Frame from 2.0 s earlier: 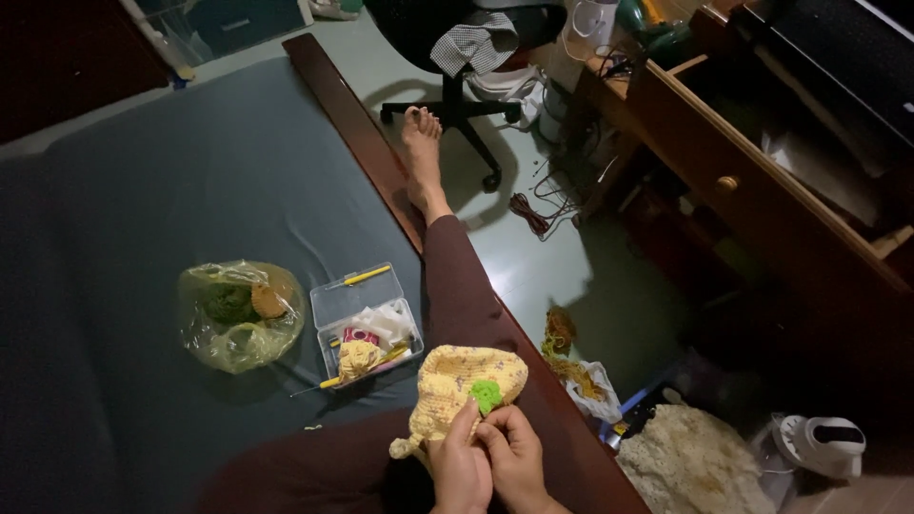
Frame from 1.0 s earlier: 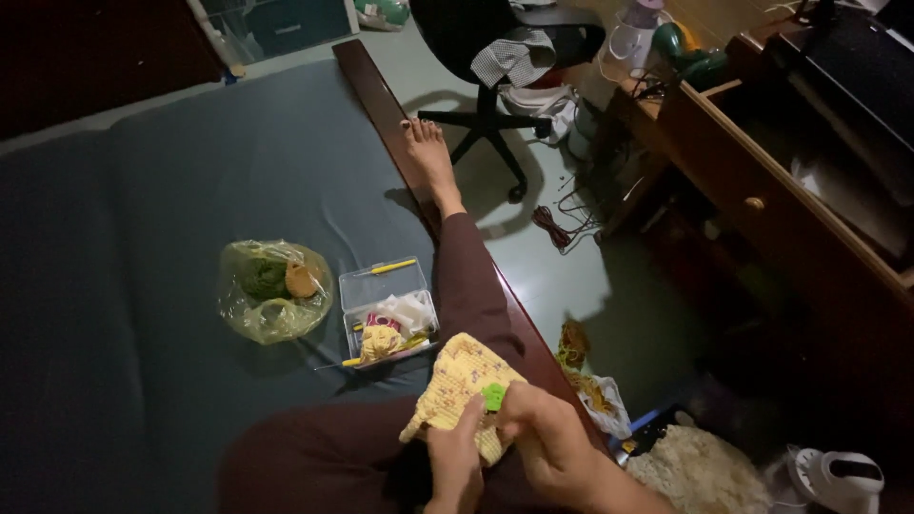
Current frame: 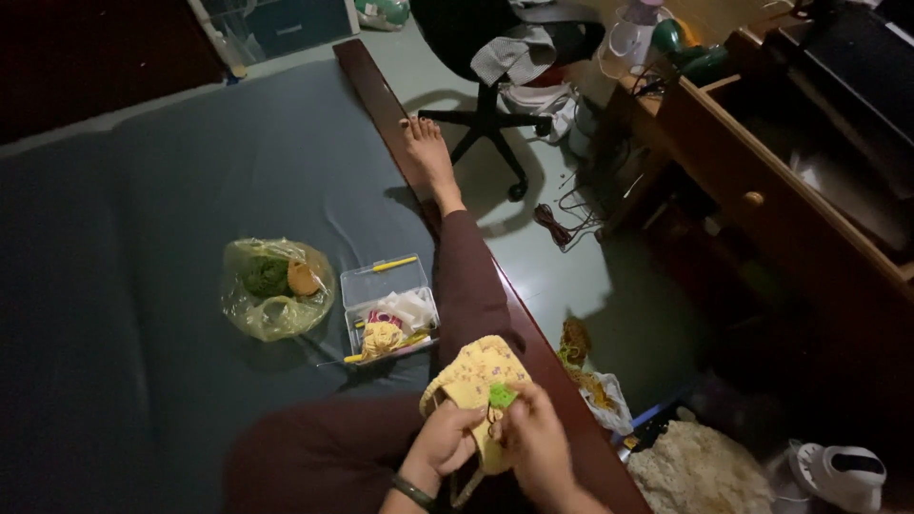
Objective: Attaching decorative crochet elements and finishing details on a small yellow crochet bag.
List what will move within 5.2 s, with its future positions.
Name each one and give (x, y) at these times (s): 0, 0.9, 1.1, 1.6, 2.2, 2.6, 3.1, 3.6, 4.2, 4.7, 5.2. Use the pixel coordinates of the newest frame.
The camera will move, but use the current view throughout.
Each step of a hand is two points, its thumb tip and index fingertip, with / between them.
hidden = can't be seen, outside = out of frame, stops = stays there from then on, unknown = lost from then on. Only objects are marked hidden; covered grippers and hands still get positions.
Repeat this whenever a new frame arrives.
small yellow crochet bag with flowers: (481, 391) (508, 388) (508, 393) (503, 395) stops
needle with dark yarn: (496, 420) (553, 385) (541, 401) (526, 414) (522, 428) (523, 426) (510, 435) (510, 432) (511, 429) (511, 428) hidden
left hand: (486, 415)/(500, 393) (530, 420)/(540, 378) (503, 416)/(505, 370) (490, 409)/(479, 401) (499, 419)/(493, 399) (505, 428)/(495, 407) (498, 409)/(482, 383) (492, 410)/(485, 388) (494, 410)/(484, 387) (494, 413)/(484, 389) (498, 416)/(475, 385)
right hand: (490, 314)/(487, 293) (568, 383)/(556, 377) (574, 385)/(563, 375) (543, 424)/(535, 420) (534, 438)/(524, 432) (536, 437)/(526, 433) (518, 448)/(515, 448) (517, 445)/(514, 445) (518, 443)/(515, 443) (517, 441)/(513, 442) (522, 437)/(520, 437)

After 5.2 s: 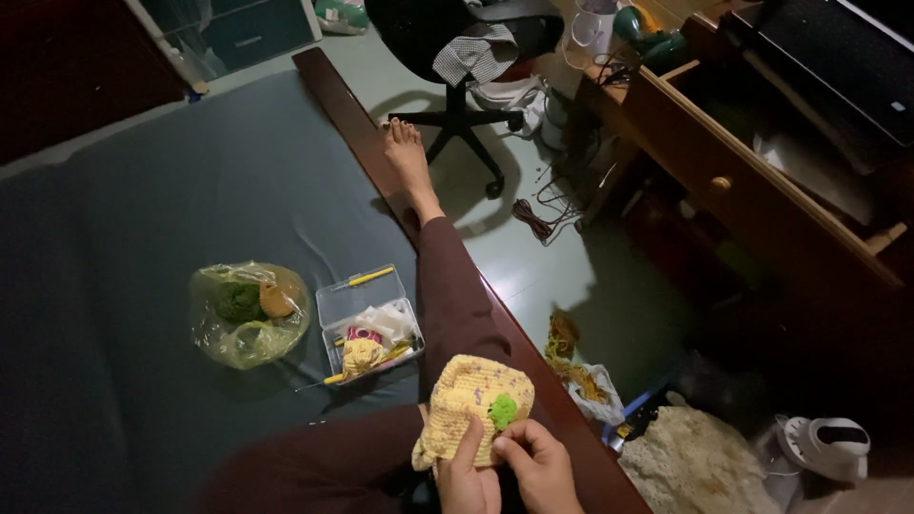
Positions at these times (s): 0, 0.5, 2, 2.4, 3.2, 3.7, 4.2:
small yellow crochet bag with flowers: (476, 405) (477, 396) (455, 395) (453, 396) (448, 395) (448, 395) (469, 400)
needle with dark yarn: hidden hidden (468, 408) (425, 441) (377, 436) (369, 427) (382, 449)
left hand: (474, 427)/(451, 396) (474, 418)/(484, 400) (441, 444)/(447, 430) (423, 449)/(423, 441) (367, 450)/(369, 442) (358, 439)/(358, 435) (374, 468)/(384, 443)
right hand: (502, 445)/(500, 445) (508, 427)/(520, 416) (497, 394)/(497, 389) (497, 394)/(497, 390) (497, 393)/(497, 389) (495, 392)/(497, 389) (534, 393)/(536, 379)

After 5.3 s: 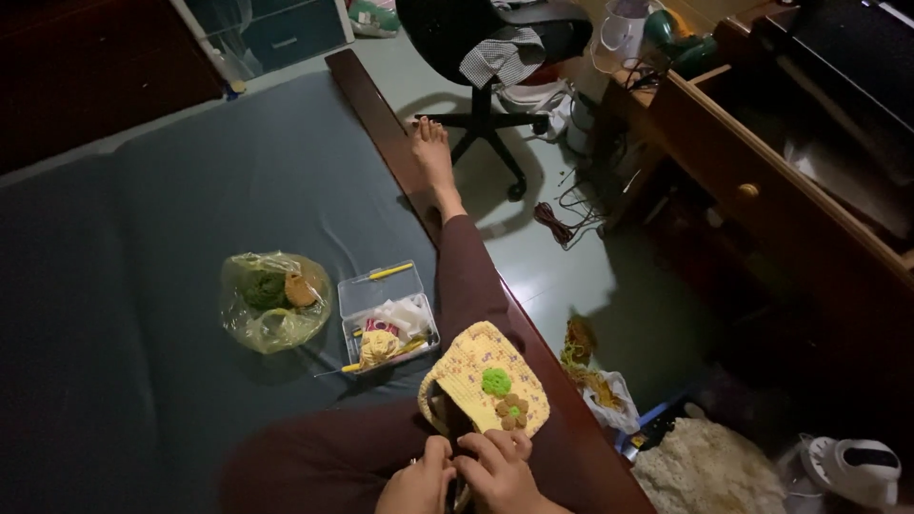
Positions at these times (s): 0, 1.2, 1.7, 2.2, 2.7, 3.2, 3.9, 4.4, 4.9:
small yellow crochet bag with flowers: (488, 384) (488, 384) (488, 384) (504, 394) (507, 406) (506, 412) (489, 414) stops
needle with dark yarn: hidden (499, 408) (485, 453) (492, 440) (500, 425) (509, 407) (506, 419) (500, 423) (499, 425)
left hand: (449, 478)/(442, 456) (497, 436)/(505, 419) (473, 468)/(486, 454) (457, 402)/(471, 382) (473, 399)/(476, 390) (481, 397)/(482, 407) (479, 426)/(494, 420) (477, 423)/(488, 422) (477, 424)/(485, 425)
right hand: (457, 470)/(460, 461) (501, 416)/(502, 422) (484, 498)/(479, 488) (489, 499)/(486, 496) (520, 422)/(509, 384) (536, 402)/(523, 392) (529, 433)/(518, 412) (524, 433)/(513, 419) (524, 433)/(511, 421)

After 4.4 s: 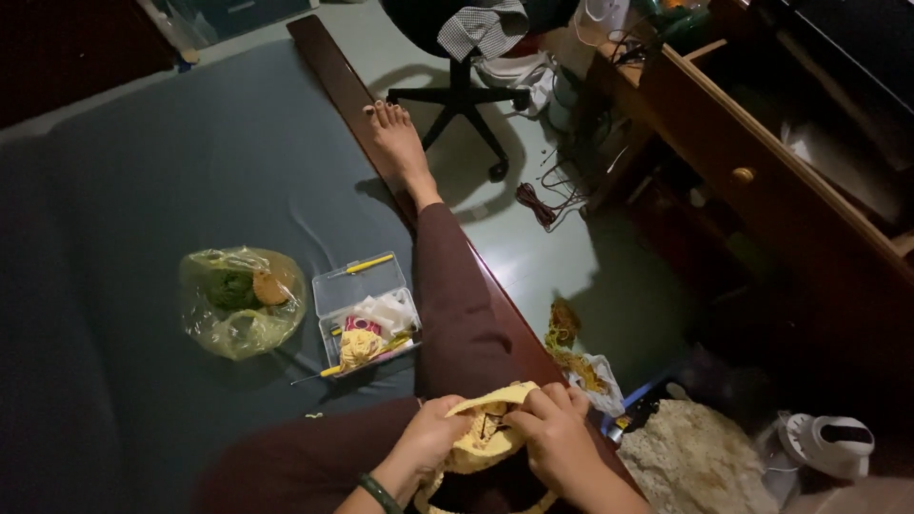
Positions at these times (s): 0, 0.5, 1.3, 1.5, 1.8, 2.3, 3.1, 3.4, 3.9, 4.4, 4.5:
right hand: (516, 432)/(505, 418) (516, 432)/(502, 419) (509, 432)/(502, 426) (509, 431)/(502, 426) (509, 437)/(502, 429) (508, 439)/(503, 430) (507, 438)/(502, 434) (503, 440)/(501, 429) (501, 432)/(497, 420) (495, 451)/(496, 424) (491, 458)/(488, 435)

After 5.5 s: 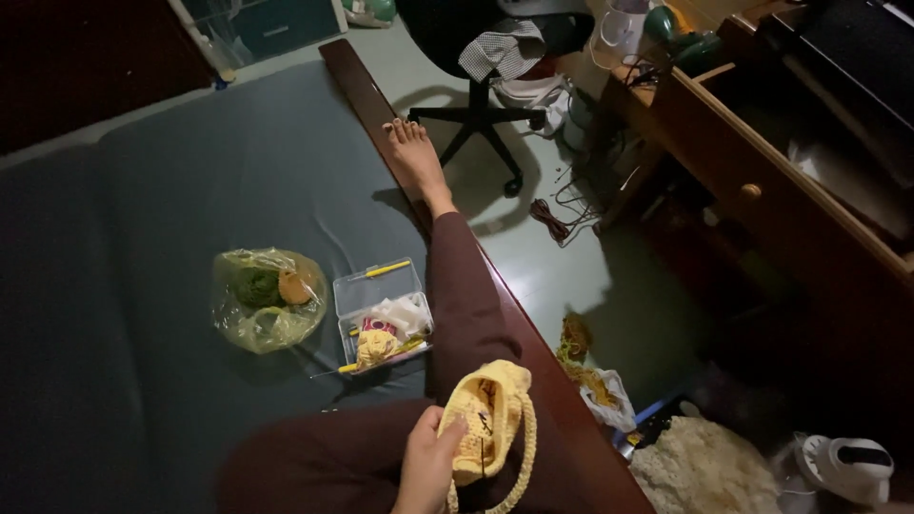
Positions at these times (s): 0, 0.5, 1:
left hand: (460, 426)/(464, 427) (459, 430)/(457, 427) (475, 445)/(479, 426)

